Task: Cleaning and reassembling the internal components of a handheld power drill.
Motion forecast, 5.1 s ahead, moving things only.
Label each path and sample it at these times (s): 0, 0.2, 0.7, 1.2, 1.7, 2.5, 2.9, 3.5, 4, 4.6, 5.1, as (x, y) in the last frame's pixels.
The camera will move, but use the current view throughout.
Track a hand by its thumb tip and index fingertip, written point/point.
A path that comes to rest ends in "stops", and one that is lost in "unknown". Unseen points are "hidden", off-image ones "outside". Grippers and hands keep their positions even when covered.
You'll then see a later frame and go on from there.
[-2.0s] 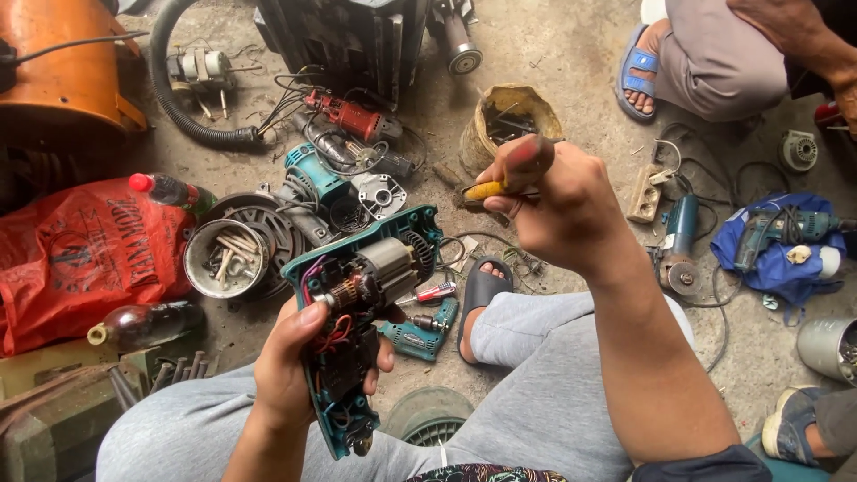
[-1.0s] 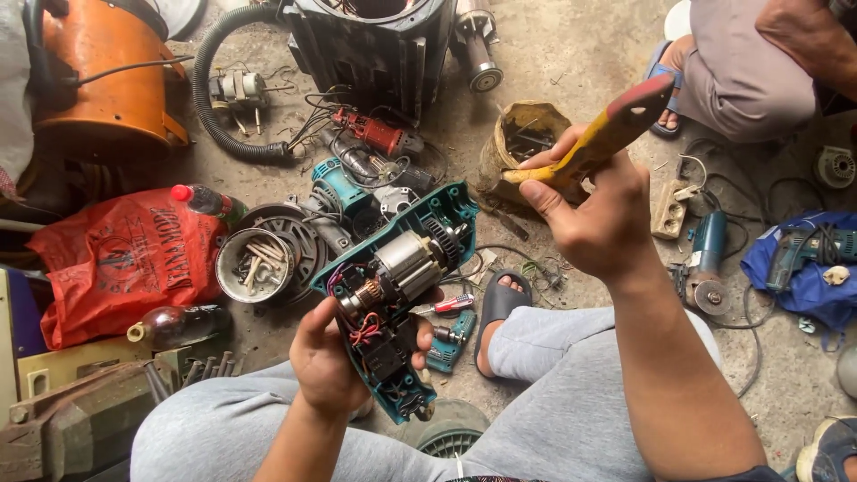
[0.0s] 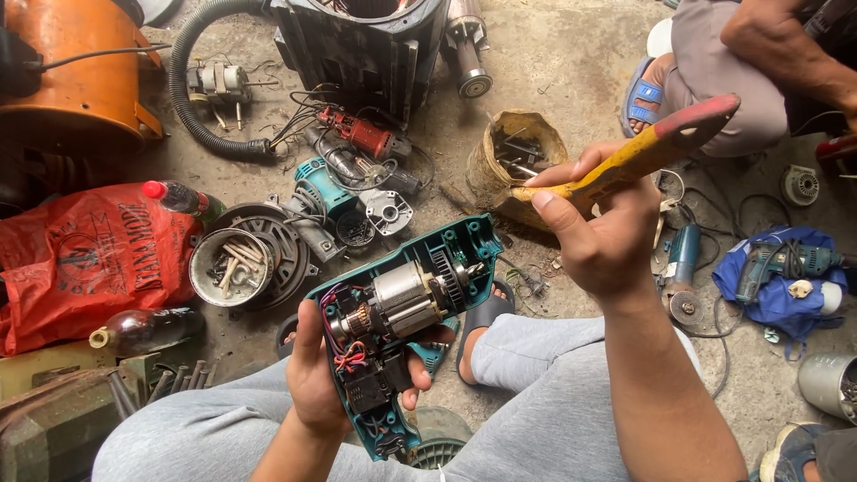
open teal drill body with motor: (388, 321) (386, 320) (387, 316) (405, 322) (401, 321) (391, 320) (382, 318) (377, 318) (379, 317) (370, 312) (364, 308)
yellow paintbrush with red tip: (616, 167) (613, 166) (588, 174) (539, 201) (529, 205) (526, 213) (550, 212) (554, 205) (533, 205) (525, 198) (538, 190)
left hand: (304, 300)/(413, 282) (306, 303)/(412, 280) (340, 320)/(405, 296) (381, 332)/(410, 276) (374, 327)/(411, 291) (355, 319)/(406, 305) (340, 316)/(403, 310) (338, 319)/(399, 308) (336, 318)/(400, 312) (322, 305)/(386, 281) (314, 299)/(381, 274)
right hand: (552, 198)/(579, 170) (549, 198)/(577, 171) (529, 205)/(548, 181) (504, 227)/(520, 205) (503, 233)/(508, 211) (497, 236)/(513, 218) (502, 232)/(522, 209) (520, 227)/(538, 204) (506, 226)/(518, 208) (507, 224)/(513, 205) (515, 215)/(522, 196)

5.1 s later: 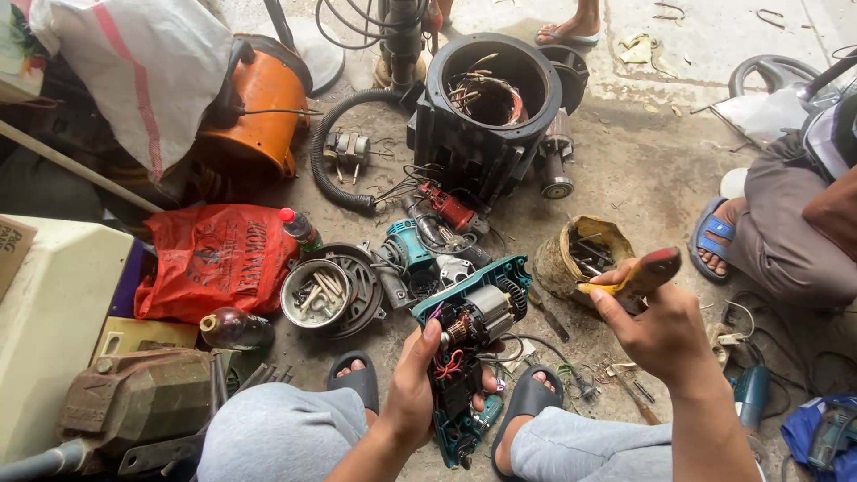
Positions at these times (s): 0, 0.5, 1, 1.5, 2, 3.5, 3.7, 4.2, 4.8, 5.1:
open teal drill body with motor: (466, 341) (468, 341) (460, 327) (480, 329) (453, 290) (469, 312) (467, 313) (458, 329) (464, 339) (463, 341)
yellow paintbrush with red tip: (625, 281) (617, 282) (624, 273) (647, 278) (649, 262) (642, 313) (636, 323) (603, 325) (639, 298) (644, 300)
left hand: (432, 322)/(482, 317) (445, 322)/(479, 319) (438, 293)/(480, 298) (446, 297)/(507, 302) (389, 267)/(474, 246) (431, 292)/(469, 277) (439, 317)/(468, 275) (413, 289)/(465, 298) (423, 293)/(472, 312) (425, 297)/(477, 311)
right hand: (599, 298)/(610, 283) (595, 298)/(606, 278) (599, 287)/(609, 274) (616, 294)/(639, 267) (660, 270)/(663, 246) (586, 305)/(622, 292) (576, 303)/(618, 300) (560, 295)/(567, 303) (605, 276)/(603, 282) (586, 279)/(607, 286)

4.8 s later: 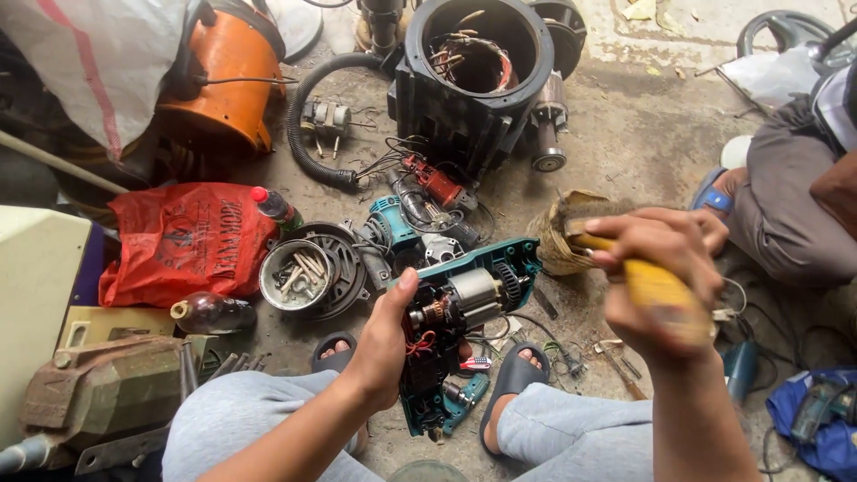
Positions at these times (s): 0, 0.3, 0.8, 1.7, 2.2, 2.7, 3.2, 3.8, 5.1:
open teal drill body with motor: (453, 319) (451, 321) (452, 323) (452, 320) (450, 319) (448, 315) (414, 295) (446, 303) (415, 274)
yellow paintbrush with red tip: (640, 274) (646, 277) (665, 271) (656, 256) (667, 258) (656, 258) (646, 265) (652, 290) (632, 276)
left hand: (408, 272)/(462, 291) (411, 275)/(467, 289) (402, 270)/(474, 289) (394, 283)/(467, 287) (390, 280)/(465, 291) (394, 277)/(466, 285) (361, 258)/(426, 256) (394, 258)/(464, 272) (336, 245)/(425, 227)
right hand: (604, 251)/(601, 258) (583, 255)/(606, 262) (593, 242)/(631, 244) (619, 239)/(651, 237) (620, 238)/(656, 237) (613, 243)/(643, 240) (595, 249)/(624, 247) (581, 259)/(626, 261) (592, 275)/(643, 254)

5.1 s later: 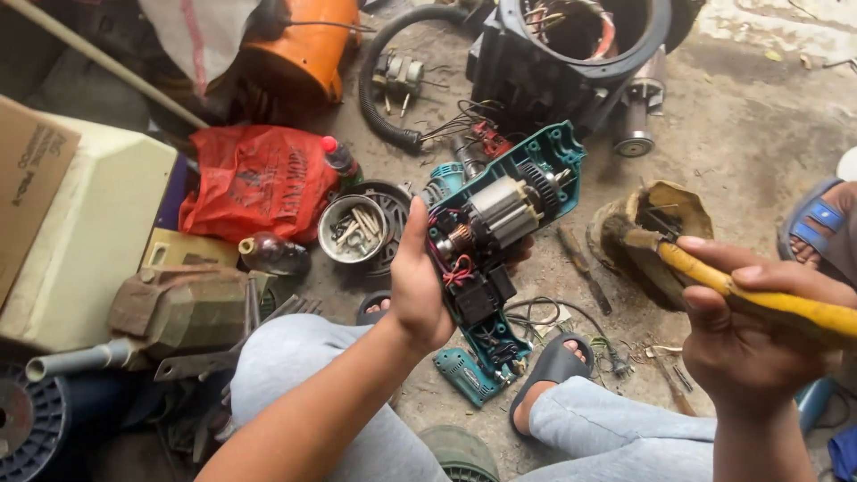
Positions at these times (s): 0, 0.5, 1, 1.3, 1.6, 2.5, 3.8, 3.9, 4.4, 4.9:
open teal drill body with motor: (489, 244) (480, 238) (496, 237) (499, 239) (507, 242) (509, 243) (518, 241) (518, 242) (517, 260) (533, 263)
yellow paintbrush with red tip: (743, 288) (687, 310) (610, 335) (628, 361) (600, 341) (582, 360) (601, 261) (585, 276) (671, 277) (608, 304)
left hand: (413, 199)/(507, 197) (408, 197)/(496, 190) (429, 201)/(510, 203) (435, 202)/(512, 200) (448, 208)/(516, 214) (478, 225)/(511, 192) (497, 243)/(514, 211) (497, 243)/(513, 211) (484, 232)/(529, 210) (494, 243)/(539, 223)
right hand: (691, 278)/(763, 267) (625, 307)/(672, 293) (561, 316)/(573, 315) (547, 336)/(575, 330) (547, 319)/(564, 307) (529, 315)/(542, 319) (535, 276)/(561, 255) (533, 277)/(557, 255) (623, 260)/(665, 252) (547, 304)/(581, 286)

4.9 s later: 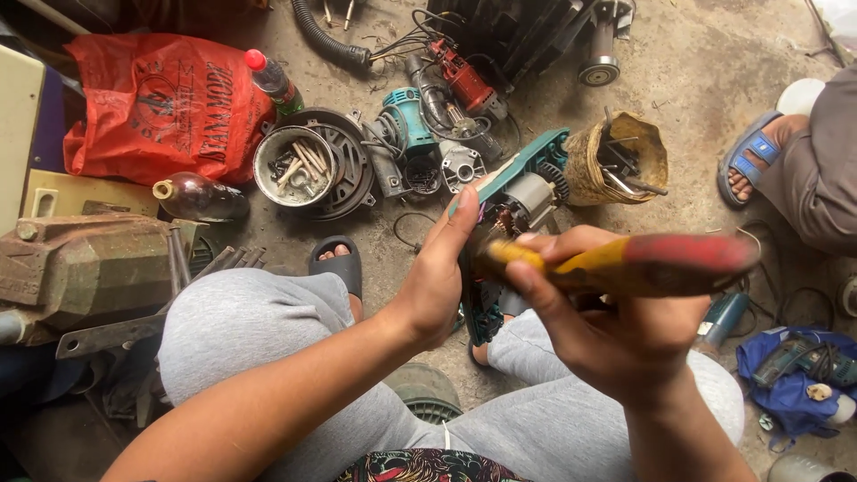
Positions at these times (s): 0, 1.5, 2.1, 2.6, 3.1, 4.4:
open teal drill body with motor: (509, 221) (517, 239) (514, 283) (515, 285) (518, 287) (522, 266)
yellow paintbrush with red tip: (596, 265) (703, 287) (696, 254) (701, 260) (661, 229) (759, 232)
left hand: (468, 198)/(515, 176) (485, 229)/(519, 200) (516, 265)/(545, 261) (480, 216)/(543, 262) (481, 214)/(542, 261) (491, 241)/(534, 228)
right hand: (528, 267)/(568, 246) (596, 238)/(622, 247) (591, 232)/(615, 230) (612, 240)/(629, 241) (633, 222)/(622, 220) (696, 213)/(754, 214)

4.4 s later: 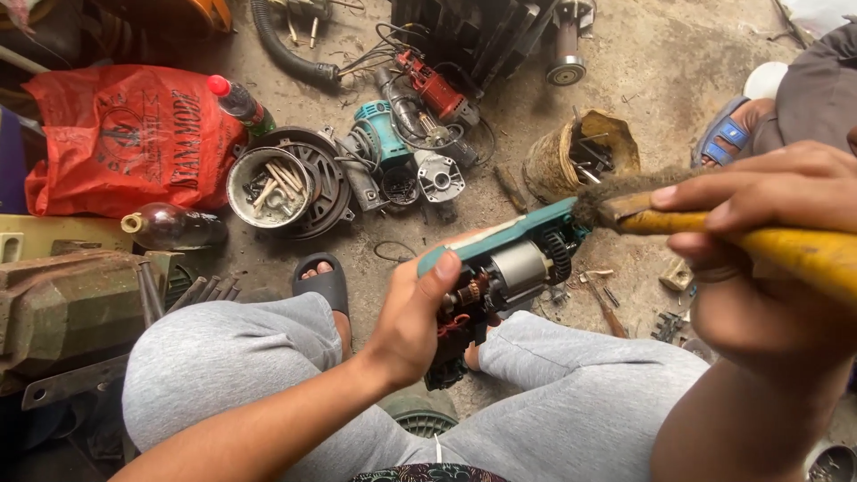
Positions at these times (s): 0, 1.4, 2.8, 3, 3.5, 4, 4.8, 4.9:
open teal drill body with motor: (489, 278) (441, 248) (292, 162) (276, 154) (290, 152) (360, 185) (495, 255) (498, 257)
yellow paintbrush with red tip: (723, 228) (518, 229) (504, 275) (504, 276) (503, 272) (516, 283) stops
left hand: (450, 259)/(501, 234) (367, 206)/(448, 202) (187, 117)/(291, 68) (162, 110)/(269, 65) (181, 110)/(285, 67) (259, 134)/(354, 107) (425, 221)/(456, 213) (430, 234)/(440, 207)
right hand: (660, 209)/(715, 209) (522, 253)/(529, 240) (508, 276)/(512, 283) (503, 276)/(509, 285) (487, 284)/(513, 281) (524, 144)/(517, 133) (532, 251)/(437, 297) (524, 259)/(439, 303)

